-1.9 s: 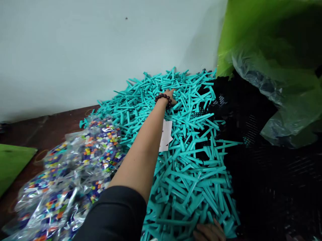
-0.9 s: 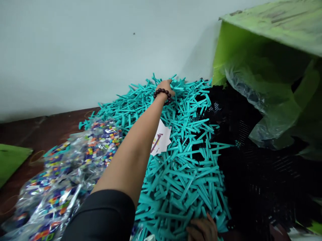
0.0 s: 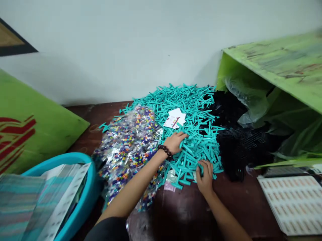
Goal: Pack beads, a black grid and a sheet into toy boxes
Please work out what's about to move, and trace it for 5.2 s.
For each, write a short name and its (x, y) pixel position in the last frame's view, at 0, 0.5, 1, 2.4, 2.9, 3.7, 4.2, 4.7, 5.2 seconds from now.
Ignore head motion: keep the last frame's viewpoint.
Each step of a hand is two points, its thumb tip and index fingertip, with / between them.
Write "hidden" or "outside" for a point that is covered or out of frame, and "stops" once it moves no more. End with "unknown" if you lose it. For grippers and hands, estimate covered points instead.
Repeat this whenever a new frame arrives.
handful of teal plastic toy hammers: (185, 143) (177, 146) hidden hidden hidden hidden hidden hidden hidden
bunch of white instruction sheets: hidden hidden hidden outside outside outside (240, 188) (170, 142) (169, 144)
left hand: (180, 147)/(187, 137) (172, 153)/(180, 139) (187, 134)/(181, 129) (198, 200)/(216, 202) (193, 193)/(213, 196) (184, 150)/(188, 137) (231, 178)/(231, 163) (162, 131)/(166, 132) (163, 131)/(164, 130)
right hand: (199, 167)/(198, 162) (199, 167)/(196, 157) (193, 167)/(190, 156) outside outside outside (241, 175)/(245, 173) (170, 130)/(172, 133) (171, 127)/(174, 130)

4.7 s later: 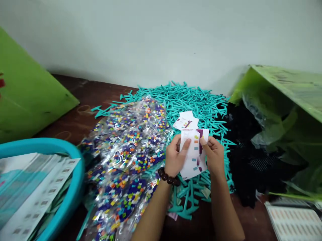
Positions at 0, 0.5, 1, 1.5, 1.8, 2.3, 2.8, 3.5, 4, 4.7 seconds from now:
bunch of white instruction sheets: (193, 151) (189, 152) (191, 152) (190, 150) (190, 142) (190, 143) (193, 148) (192, 140) (194, 143) (193, 139)
left hand: (190, 138)/(190, 138) (186, 137)/(184, 134) (186, 137)/(186, 143) (182, 135)/(182, 136) (188, 136)/(184, 138) (189, 137)/(186, 136) (193, 133)/(190, 135) (191, 129)/(188, 131) (197, 136)/(192, 136) (192, 130)/(188, 138)
right hand: (200, 139)/(199, 141) (196, 133)/(196, 137) (197, 133)/(196, 137) (194, 134)/(195, 138) (195, 133)/(198, 140) (193, 133)/(192, 133) (196, 131)/(196, 138) (194, 133)/(194, 133) (199, 129)/(200, 130) (197, 131)/(200, 135)

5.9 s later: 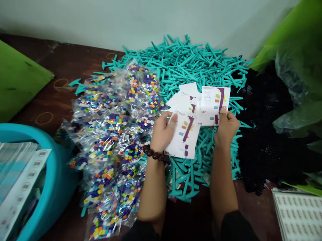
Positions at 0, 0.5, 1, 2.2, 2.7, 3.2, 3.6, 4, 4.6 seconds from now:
bunch of white instruction sheets: (184, 135) (186, 127) (191, 131) (187, 101) stops
bunch of white instruction sheets: hidden hidden hidden outside outside outside outside outside (198, 144)
left hand: (181, 115)/(177, 120) (177, 110)/(171, 116) (188, 117)/(181, 116) (182, 120)/(181, 119) (205, 126)/(202, 108) unknown
right hand: (225, 106)/(217, 113) (196, 119)/(198, 113) (218, 107)/(217, 106) outside outside outside outside outside (209, 152)/(213, 132)

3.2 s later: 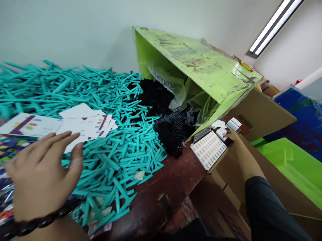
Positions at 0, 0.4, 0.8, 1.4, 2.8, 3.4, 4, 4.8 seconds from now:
bunch of white instruction sheets: (222, 134) (223, 133) (224, 154) (61, 162) (80, 151) (83, 154) (67, 174) (65, 149)
right hand: (224, 134)/(226, 133) (224, 134)/(227, 132) (224, 145)/(223, 143) (58, 161)/(74, 142) (71, 136)/(90, 136) (78, 128)/(91, 130) (96, 119)/(109, 109) (66, 134)/(82, 135)

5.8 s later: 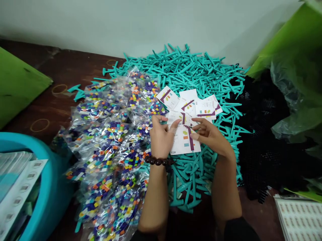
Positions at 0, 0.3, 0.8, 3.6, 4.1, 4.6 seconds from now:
bunch of white instruction sheets: (184, 136) (187, 134) (183, 121) (196, 113) stops
bunch of white instruction sheets: hidden hidden hidden hidden (202, 138) (206, 115)
left hand: (179, 121)/(167, 122) (175, 116)/(169, 119) (166, 123)/(168, 116) (237, 227)/(246, 206) outside outside
right hand: (192, 133)/(193, 121) (196, 134)/(199, 118) (201, 117)/(198, 116) unknown

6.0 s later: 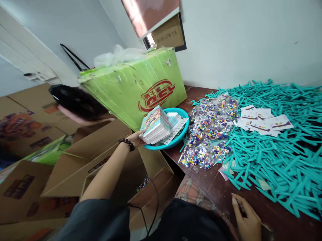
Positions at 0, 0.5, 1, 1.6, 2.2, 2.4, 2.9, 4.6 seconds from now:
stack of flat printed toy boxes: (155, 125) (155, 124) (149, 134) (142, 147) (141, 177) (150, 193) hidden hidden
right hand: (234, 200)/(232, 195) (241, 204)/(239, 199) (237, 201)/(236, 196) (224, 196)/(224, 192) (225, 190)/(225, 187) stops

